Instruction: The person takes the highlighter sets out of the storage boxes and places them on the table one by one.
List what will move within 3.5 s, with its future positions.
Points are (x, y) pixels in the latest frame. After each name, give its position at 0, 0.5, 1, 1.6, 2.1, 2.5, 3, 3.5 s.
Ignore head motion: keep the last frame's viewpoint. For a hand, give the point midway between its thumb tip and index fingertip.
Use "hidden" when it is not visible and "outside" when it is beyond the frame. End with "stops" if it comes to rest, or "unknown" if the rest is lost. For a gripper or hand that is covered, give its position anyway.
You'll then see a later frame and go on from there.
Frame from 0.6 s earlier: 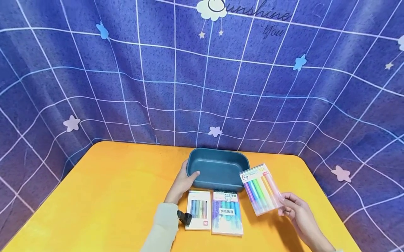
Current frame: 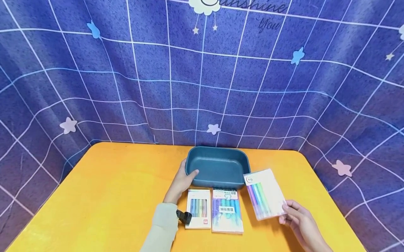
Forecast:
clear pack of rainbow highlighters: (265, 194) (265, 206) (262, 208) (259, 209) stops
right hand: (277, 206) (276, 218) (274, 220) (269, 220) stops

